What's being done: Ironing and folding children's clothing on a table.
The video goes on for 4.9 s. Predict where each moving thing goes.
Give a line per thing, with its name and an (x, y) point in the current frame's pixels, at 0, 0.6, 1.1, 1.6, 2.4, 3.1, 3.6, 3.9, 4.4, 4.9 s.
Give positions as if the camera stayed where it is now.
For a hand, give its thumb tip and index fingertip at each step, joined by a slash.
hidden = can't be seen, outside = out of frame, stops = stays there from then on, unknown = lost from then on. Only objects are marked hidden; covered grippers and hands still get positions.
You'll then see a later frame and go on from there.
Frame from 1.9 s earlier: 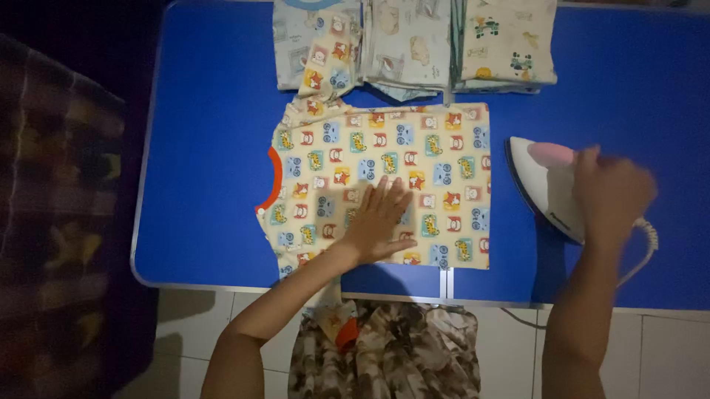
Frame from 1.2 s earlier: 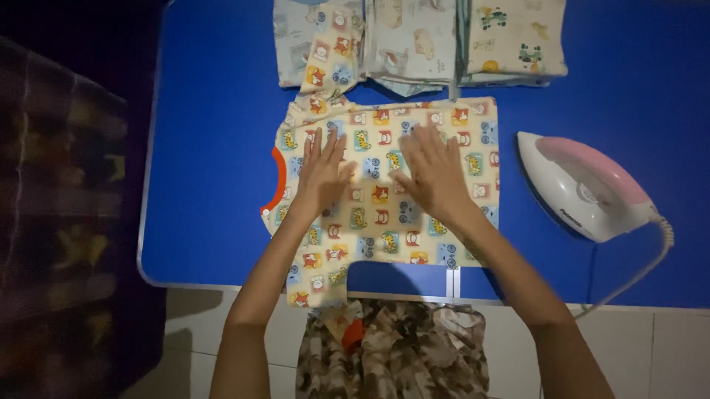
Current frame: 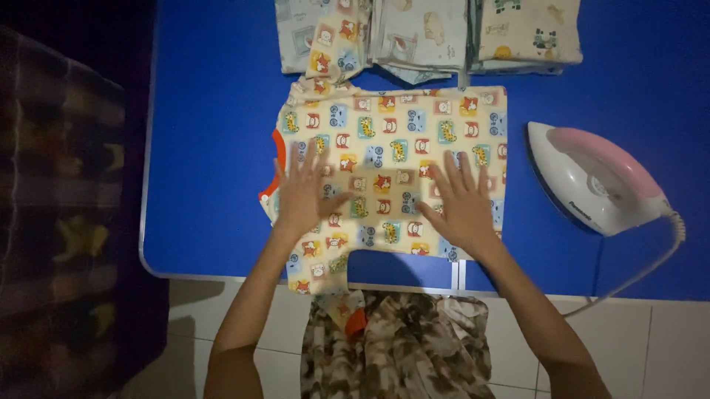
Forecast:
yellow patterned child's shirt with orange collar: (386, 171) (386, 171) (389, 171) (386, 169) (391, 152) (391, 152) (382, 157) (394, 156) (396, 150) (392, 149)
left hand: (353, 199)/(326, 148) (309, 297)/(326, 260) (303, 286)/(313, 280) (306, 254)/(309, 248) (290, 154)/(289, 151) (284, 174)/(284, 157) (300, 187)/(289, 162) (297, 187)/(297, 169) (300, 209)/(311, 201) (364, 193)/(381, 160)
right hand: (418, 206)/(433, 165) (427, 259)/(428, 230) (454, 261)/(435, 233) (473, 246)/(462, 221) (489, 185)/(511, 158) (330, 219)/(319, 213) (365, 44)/(360, 10) (407, 124)/(400, 116) (477, 191)/(470, 185) (396, 191)/(385, 158)

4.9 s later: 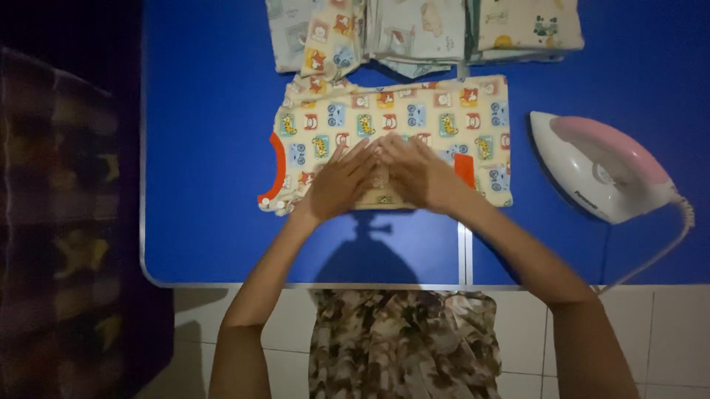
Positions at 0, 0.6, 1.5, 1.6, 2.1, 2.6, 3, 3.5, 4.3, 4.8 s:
yellow patterned child's shirt with orange collar: (388, 142) (386, 157) (387, 160) (386, 160) (387, 174) (388, 180) stops
left hand: (362, 187)/(378, 154) (368, 206)/(359, 163) (315, 102)/(295, 94) (317, 99)/(299, 93) (315, 156)/(304, 138) (307, 175)/(305, 154) (284, 171)/(293, 155) (275, 151)/(283, 144) (288, 153)/(297, 147) (292, 156)/(301, 145)
right hand: (394, 185)/(381, 151) (398, 211)/(400, 169) (451, 113)/(453, 96) (455, 115)/(462, 103) (476, 154)/(477, 136) (489, 165)/(484, 154) (492, 184)/(481, 165) (428, 177)/(436, 143) (367, 93)/(384, 83) (343, 90)/(360, 81)

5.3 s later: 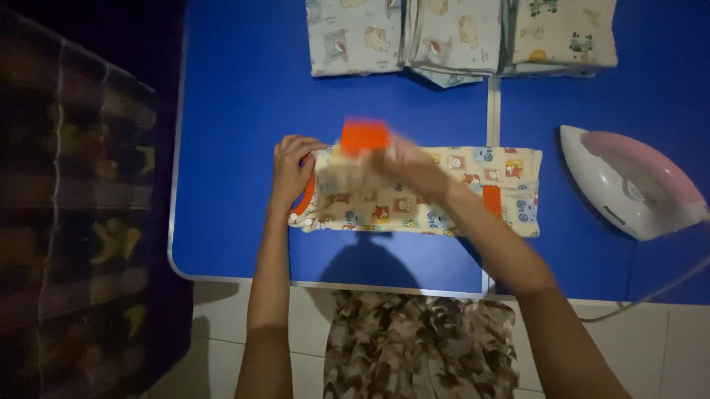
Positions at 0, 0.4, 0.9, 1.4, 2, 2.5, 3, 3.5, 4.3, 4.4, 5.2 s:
left hand: (316, 156)/(324, 148) (314, 148)/(321, 141) (303, 149)/(313, 150) (315, 165)/(333, 167) (330, 190)/(345, 182) (337, 165)/(332, 159) (317, 163)/(321, 151) (308, 159)/(306, 150) (398, 184)/(376, 144) (392, 181)/(360, 139) (395, 178)/(376, 156)
right hand: (375, 159)/(362, 146) (385, 260)/(370, 250) (468, 175)/(491, 141) (396, 298)/(361, 272) (380, 298)/(342, 283) (453, 201)/(457, 174) (480, 176)/(494, 153) (487, 171)/(506, 146) (408, 197)/(424, 155) (418, 196)/(439, 154) (517, 183)/(547, 189)

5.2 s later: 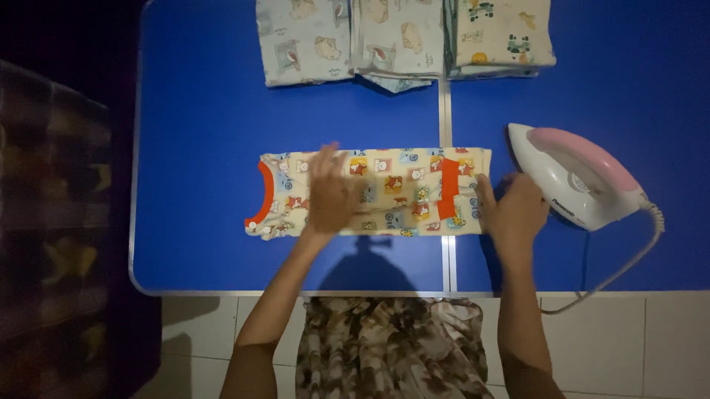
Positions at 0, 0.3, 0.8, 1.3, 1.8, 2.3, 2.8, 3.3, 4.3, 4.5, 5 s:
yellow patterned child's shirt with orange collar: (373, 192) (371, 193) (375, 195) (369, 189) (353, 185) (353, 185) (357, 189) (355, 189) (392, 190) (393, 178) (387, 170)
left hand: (364, 182)/(344, 161) (423, 204)/(417, 181) (449, 198)/(441, 164) (398, 184)/(394, 159) (327, 178)/(327, 147) (333, 202)/(305, 141) (333, 210)/(319, 180) (350, 203)/(342, 202) (352, 157)/(382, 166) (352, 165)/(373, 180) (340, 122)/(344, 123)
right hand: (480, 181)/(508, 185) (465, 185)/(483, 196) (462, 185)/(468, 177) (438, 182)/(425, 175) (369, 196)/(374, 155) (356, 227)/(367, 160) (405, 171)/(427, 159) (388, 175)/(400, 167) (426, 167)/(420, 153) (414, 167)/(441, 122) (416, 135)/(442, 96)

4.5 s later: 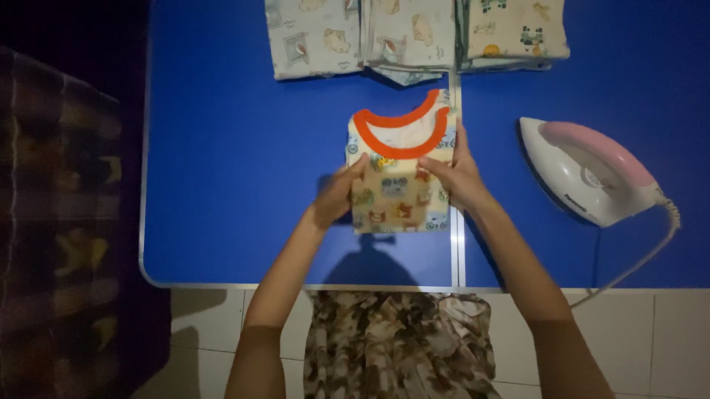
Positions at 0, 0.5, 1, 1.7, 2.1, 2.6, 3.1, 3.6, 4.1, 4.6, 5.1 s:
yellow patterned child's shirt with orange collar: (401, 171) (394, 163) (392, 164) (392, 164) (390, 165) (389, 165) (391, 164) (390, 164) (390, 163) (390, 162) (400, 155)
left hand: (359, 158)/(379, 173) (347, 116)/(351, 117) (339, 117)/(344, 118) (343, 118)/(342, 126) (340, 121)/(339, 127) (356, 141)/(337, 125) (346, 130)/(323, 117) (340, 154)/(315, 141) (367, 214)/(333, 180) (352, 154)/(323, 137) (362, 145)/(340, 129)
right hand: (422, 160)/(449, 115) (423, 128)/(451, 88) (380, 173)/(409, 128) (342, 222)/(356, 208) (341, 227)/(353, 214) (343, 226)/(356, 214) (344, 232)/(348, 223) (376, 189)/(373, 167) (372, 196)/(380, 150) (552, 144)/(579, 124) (562, 141)/(598, 153)

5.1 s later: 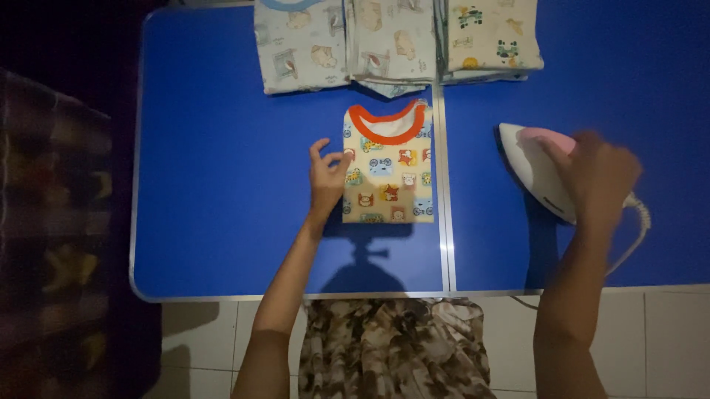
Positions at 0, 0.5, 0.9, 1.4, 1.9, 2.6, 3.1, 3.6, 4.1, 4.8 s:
white and pink electric iron: (564, 175) (433, 170) (382, 167) (397, 174) (376, 173) (403, 201) (364, 149) (418, 199) (448, 185) (357, 158)
left hand: (351, 157)/(328, 141) (366, 194)/(344, 169) (370, 202)/(341, 170) (368, 203)/(338, 172) (367, 202)/(338, 173) (365, 203)/(337, 173) (365, 203)/(338, 173) (365, 205)/(338, 174) (366, 213)/(337, 184) (364, 233)/(332, 201)
right hand: (544, 147)/(579, 158) (418, 156)/(425, 126) (355, 142)/(368, 124) (369, 148)/(380, 125) (349, 148)/(358, 125) (376, 179)/(386, 160) (330, 117)/(346, 103) (395, 183)/(401, 159) (433, 184)/(432, 147) (325, 128)/(340, 112)

